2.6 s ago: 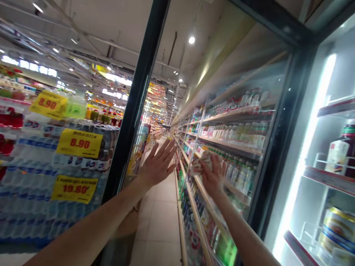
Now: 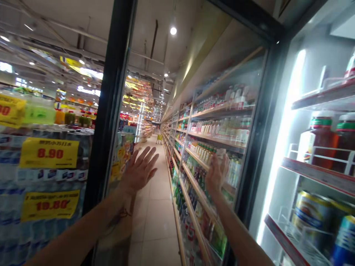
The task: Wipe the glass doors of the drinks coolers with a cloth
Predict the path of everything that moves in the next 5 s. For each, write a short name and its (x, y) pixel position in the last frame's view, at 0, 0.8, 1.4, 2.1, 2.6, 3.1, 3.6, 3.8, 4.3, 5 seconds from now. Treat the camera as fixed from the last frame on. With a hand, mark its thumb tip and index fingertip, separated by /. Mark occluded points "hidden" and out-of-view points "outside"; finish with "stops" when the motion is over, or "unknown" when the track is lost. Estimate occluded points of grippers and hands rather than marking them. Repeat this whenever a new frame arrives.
small white cloth: (220, 156) (225, 160) (233, 163) (198, 172) (210, 174) (209, 176) (213, 177) (236, 177) (226, 170) (190, 176)
left hand: (155, 167)/(161, 154) (148, 177)/(154, 164) stops
right hand: (208, 169)/(209, 158) (213, 170)/(215, 160) (218, 171)/(221, 161) (197, 180)/(195, 169) (209, 182)/(206, 173) (208, 186)/(204, 177) (210, 187)/(206, 178) (223, 181)/(226, 171) (216, 179)/(218, 169) (192, 187)/(186, 180)

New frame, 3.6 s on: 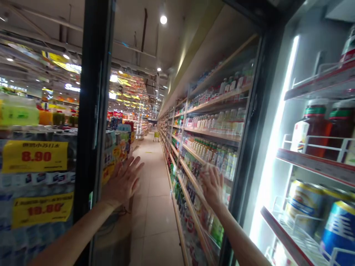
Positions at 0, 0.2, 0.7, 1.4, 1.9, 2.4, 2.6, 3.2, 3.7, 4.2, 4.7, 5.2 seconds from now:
small white cloth: (208, 171) (231, 171) (221, 164) (184, 172) (182, 171) (177, 173) (214, 167) (187, 163) (197, 158) (207, 173) (206, 187) (219, 184)
black-framed glass cooler door: (172, 140) (172, 141) (172, 141) (176, 140) (171, 140) (171, 140) (171, 143) (167, 142) (164, 143) (164, 143) (164, 146) (165, 146)
left hand: (140, 177)/(144, 163) (140, 178)/(145, 164) (140, 178)/(145, 164) (138, 178)/(145, 164) (139, 177)/(144, 164) (137, 179)/(142, 165) (136, 181)/(142, 167) (135, 185)/(142, 170) (135, 185)/(143, 172) (135, 186)/(142, 172) (136, 189)/(142, 175) (137, 191)/(143, 175)
right hand: (206, 182)/(202, 173) (219, 175)/(221, 165) (211, 174)/(213, 163) (187, 183)/(180, 176) (184, 181)/(177, 173) (180, 183)/(173, 175) (203, 169)/(207, 157) (178, 173)/(182, 159) (187, 169)/(188, 155) (198, 178)/(201, 165) (196, 192)/(198, 178) (210, 184)/(218, 171)

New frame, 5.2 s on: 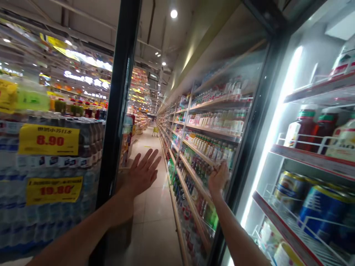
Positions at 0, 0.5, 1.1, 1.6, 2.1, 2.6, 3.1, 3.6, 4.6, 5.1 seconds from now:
small white cloth: (222, 170) (217, 162) (211, 148) (219, 140) (230, 137) (226, 135) (223, 135) (205, 131) (182, 140) (187, 147)
black-framed glass cooler door: (181, 134) (183, 135) (183, 136) (183, 131) (180, 125) (181, 127) (181, 127) (183, 128) stops
left hand: (157, 169)/(163, 156) (156, 169)/(162, 157) (156, 169)/(162, 157) (160, 153)/(163, 139) (167, 143)/(169, 125) (166, 141)/(167, 124) (164, 141)/(166, 125) stops
right hand: (214, 170)/(221, 160) (207, 167)/(214, 157) (203, 156)/(209, 144) (212, 147)/(217, 135) (225, 140)/(230, 129) (221, 138)/(225, 126) (217, 140)/(218, 129) (202, 142)/(200, 130) (185, 150)/(180, 140) (188, 159)/(184, 148)

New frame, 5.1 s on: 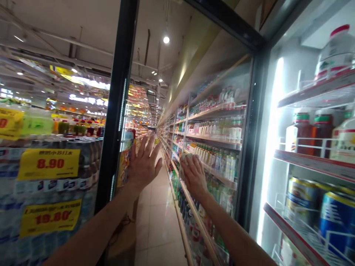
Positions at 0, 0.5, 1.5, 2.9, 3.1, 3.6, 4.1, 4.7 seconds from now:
small white cloth: (186, 160) (192, 160) (215, 159) (208, 153) (190, 154) (189, 151) (203, 152) (194, 167)
left hand: (161, 158)/(161, 143) (161, 158)/(161, 144) (161, 161)/(163, 146) (159, 159)/(162, 148) (159, 159)/(161, 148) (160, 161)/(161, 149) (161, 162)/(161, 149) (161, 166)/(169, 156)
right hand: (189, 173)/(184, 162) (191, 173)/(188, 161) (209, 166)/(211, 154) (203, 162)/(201, 153) (188, 166)/(185, 156) (188, 162)/(185, 152) (197, 162)/(196, 151) (195, 177)/(190, 168)

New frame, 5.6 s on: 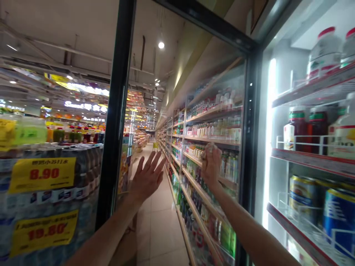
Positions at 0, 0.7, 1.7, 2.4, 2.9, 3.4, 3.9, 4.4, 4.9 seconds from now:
small white cloth: (209, 151) (184, 167) (198, 171) (210, 159) (207, 161) (211, 158) (186, 160) (192, 151) (218, 146)
right hand: (203, 161)/(202, 149) (188, 176)/(181, 169) (202, 180)/(196, 171) (209, 167)/(205, 158) (207, 170)/(202, 161) (210, 166)/(207, 156) (191, 170)/(183, 164) (195, 160)/(189, 152) (214, 153)/(213, 143)

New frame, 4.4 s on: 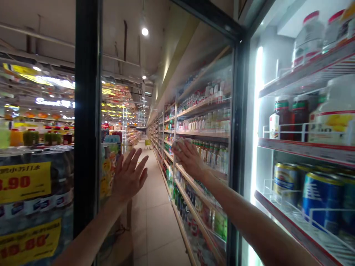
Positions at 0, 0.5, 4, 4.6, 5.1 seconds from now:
small white cloth: (180, 146) (207, 140) hidden hidden (316, 179)
black-framed glass cooler door: (163, 146) (162, 148) outside outside outside
left hand: (145, 169)/(150, 155) (146, 169)/(151, 156) (325, 256)/(328, 222) (290, 240)/(298, 216) (265, 209)/(263, 190)
right hand: (184, 156)/(178, 148) (203, 147)/(202, 137) unknown

